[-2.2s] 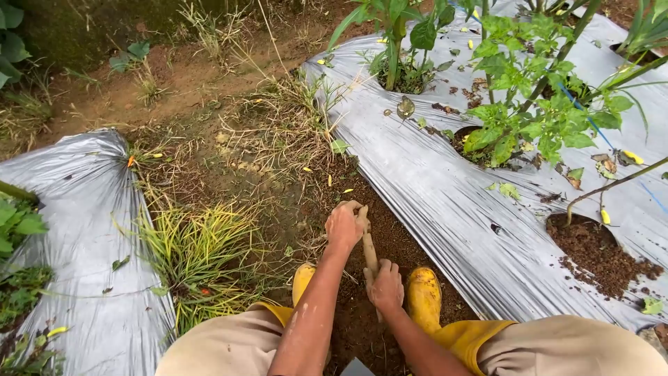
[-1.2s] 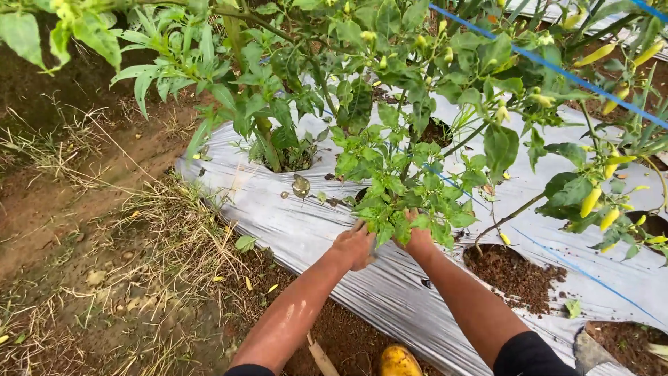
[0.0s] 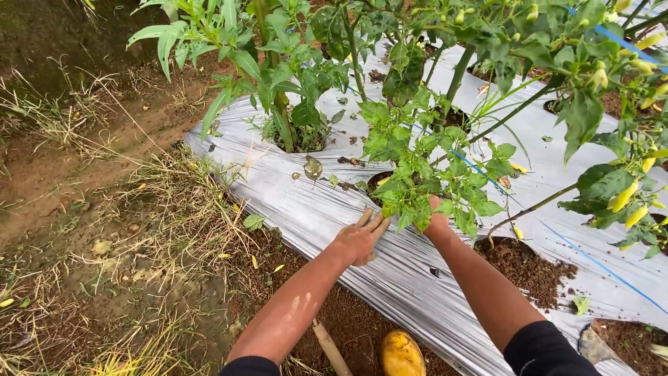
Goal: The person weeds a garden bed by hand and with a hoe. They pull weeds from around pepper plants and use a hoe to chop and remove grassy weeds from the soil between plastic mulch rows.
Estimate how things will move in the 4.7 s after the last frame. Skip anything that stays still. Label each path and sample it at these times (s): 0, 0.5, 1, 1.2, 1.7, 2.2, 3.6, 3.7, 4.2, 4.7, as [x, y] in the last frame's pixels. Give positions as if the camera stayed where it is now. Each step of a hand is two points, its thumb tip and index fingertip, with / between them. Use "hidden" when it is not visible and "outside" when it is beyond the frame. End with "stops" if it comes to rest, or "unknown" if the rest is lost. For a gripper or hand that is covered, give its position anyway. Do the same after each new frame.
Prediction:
left hand: [374, 259]/[386, 221] [366, 255]/[383, 223] [367, 257]/[380, 231] [366, 257]/[382, 232] [341, 275]/[361, 245] [276, 304]/[283, 287] [356, 314]/[358, 298] [376, 313]/[383, 293] [424, 277]/[435, 251] [456, 238]/[466, 211]
right hand: [392, 218]/[405, 212] [384, 214]/[399, 218] [374, 219]/[386, 218] [378, 216]/[387, 215] [381, 228]/[384, 216] [303, 282]/[312, 269] [449, 287]/[442, 280] [457, 282]/[451, 275] [481, 260]/[471, 257] [463, 221]/[461, 212]

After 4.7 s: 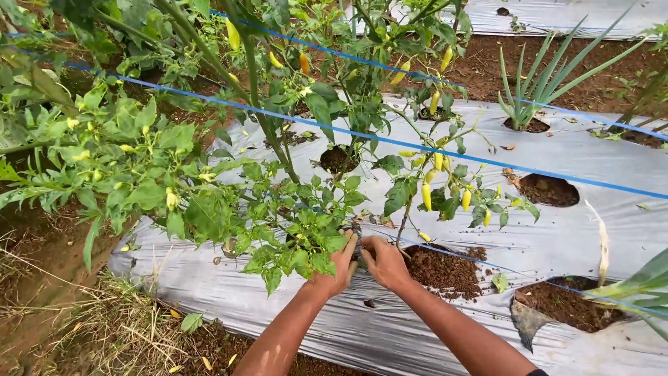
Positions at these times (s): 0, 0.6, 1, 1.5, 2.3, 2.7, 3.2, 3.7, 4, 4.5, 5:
tall weed with long narrow leaves: [89, 198] [89, 198] [89, 198] [89, 198] [89, 198] [89, 198] [115, 201] [136, 205] [132, 216] [129, 216] [160, 224]
left hand: [354, 273]/[355, 244] [296, 319]/[297, 293] outside/[185, 351] [186, 357]/[187, 324] [214, 283]/[200, 257] [216, 285]/[203, 258] [219, 283]/[207, 257] [215, 288]/[204, 261] [213, 287]/[202, 261] [216, 288]/[206, 261] [218, 289]/[211, 264]
right hand: [364, 252]/[361, 243] [331, 293]/[329, 282] [250, 341]/[253, 328] [221, 272]/[230, 263] [219, 232]/[238, 218] [205, 229]/[212, 233] [198, 236]/[204, 225] [225, 239]/[213, 235] [230, 236]/[214, 231] [203, 233]/[211, 236] [210, 244]/[218, 253]

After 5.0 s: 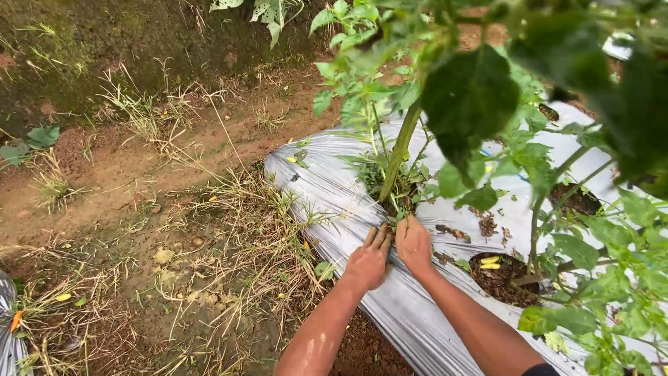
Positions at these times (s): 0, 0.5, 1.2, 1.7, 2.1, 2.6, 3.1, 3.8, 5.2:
tall weed with long narrow leaves: [378, 172] [376, 237] [356, 254] [352, 255] [352, 255] [352, 255] [352, 255] [352, 255] [318, 345]
left hand: [390, 269]/[390, 237] [360, 257]/[353, 237] [298, 298]/[296, 298] [327, 256]/[329, 223] [315, 264]/[317, 232] [318, 268]/[319, 237] [324, 275]/[329, 242] [358, 287]/[357, 255] [317, 367]/[327, 361]
right hand: [406, 219]/[403, 231] [363, 298]/[363, 303] [347, 267]/[344, 268] [356, 192]/[349, 165] [362, 179]/[368, 173] [361, 187]/[363, 179] [343, 211]/[349, 203] [400, 200]/[400, 174] [332, 295]/[336, 289]

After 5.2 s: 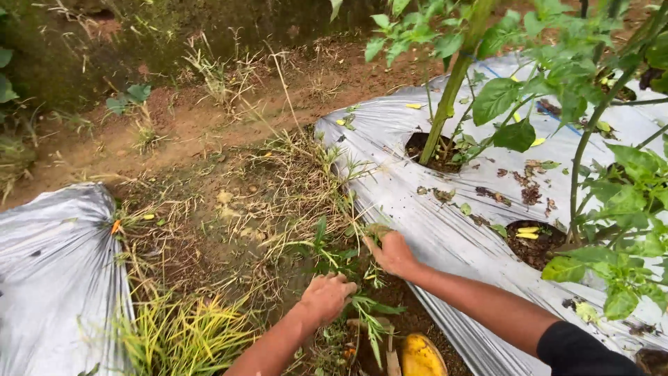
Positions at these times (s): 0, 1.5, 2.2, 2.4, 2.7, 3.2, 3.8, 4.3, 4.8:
small hand hoe with wooden handle: [391, 356] outside outside outside outside [351, 363] outside outside outside
tall weed with long narrow leaves: [347, 284] [323, 354] [323, 354] [323, 354] [323, 354] [323, 354] [280, 344] [297, 354] [263, 360]
left hand: [343, 296]/[353, 294] outside outside/[313, 370] outside/[313, 365] outside/[313, 367] outside outside outside outside
right hand: [364, 238]/[368, 236] outside/[385, 372] outside outside outside outside/[359, 374] outside outside outside

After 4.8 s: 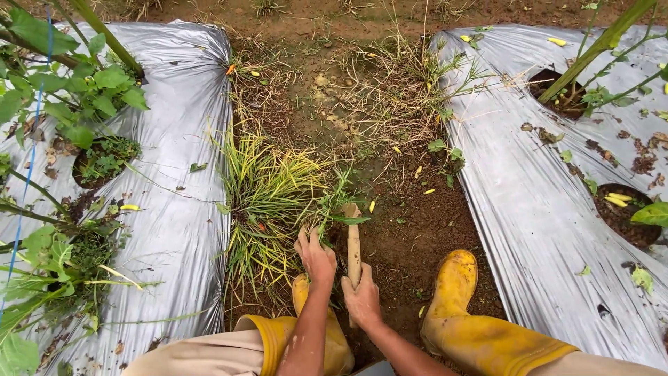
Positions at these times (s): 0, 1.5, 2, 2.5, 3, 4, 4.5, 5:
small hand hoe with wooden handle: [354, 251] [391, 248] [400, 253] [410, 204] [418, 186] [376, 266] [397, 235] [403, 227]
tall weed with long narrow leaves: [331, 211] [353, 248] [353, 264] [353, 263] [354, 260] [357, 261] [355, 271] [358, 278]
left hand: [321, 251]/[318, 230] [346, 272]/[344, 249] [341, 275]/[352, 262] [349, 281]/[356, 257] [342, 275]/[348, 239] [338, 276]/[343, 235] [345, 283]/[347, 272] [331, 284]/[352, 274]
right hand: [345, 278]/[352, 271] [381, 278]/[390, 282] [387, 284]/[394, 289] [390, 220]/[403, 222] [401, 200]/[405, 205] [373, 304]/[380, 303] [384, 263]/[393, 265] [386, 249]/[394, 255]

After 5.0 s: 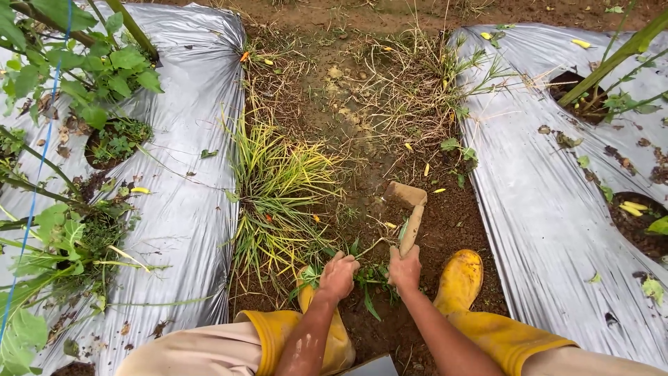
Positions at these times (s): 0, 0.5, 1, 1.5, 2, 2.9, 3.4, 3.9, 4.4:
small hand hoe with wooden handle: [412, 226] [372, 263] [398, 235] [388, 232] [372, 259] [361, 233] [355, 229] [352, 229] [358, 259]
tall weed with long narrow leaves: [363, 274] [359, 271] [361, 267] [360, 271] [358, 269] [342, 260] [340, 262] [339, 267] [345, 269]
left hand: [337, 278]/[359, 270] [335, 275]/[349, 268] [344, 280]/[352, 255] [342, 280]/[352, 256] [334, 270]/[343, 246] [333, 278]/[314, 270] [333, 278]/[314, 266] [331, 280]/[318, 268] [322, 286]/[329, 268]
right hand: [394, 247]/[402, 253] [372, 304]/[380, 300] [385, 265]/[392, 266] [375, 263]/[382, 265] [373, 299]/[379, 293] [354, 269]/[365, 263] [346, 266]/[356, 262] [342, 266]/[352, 262] [367, 298]/[372, 286]

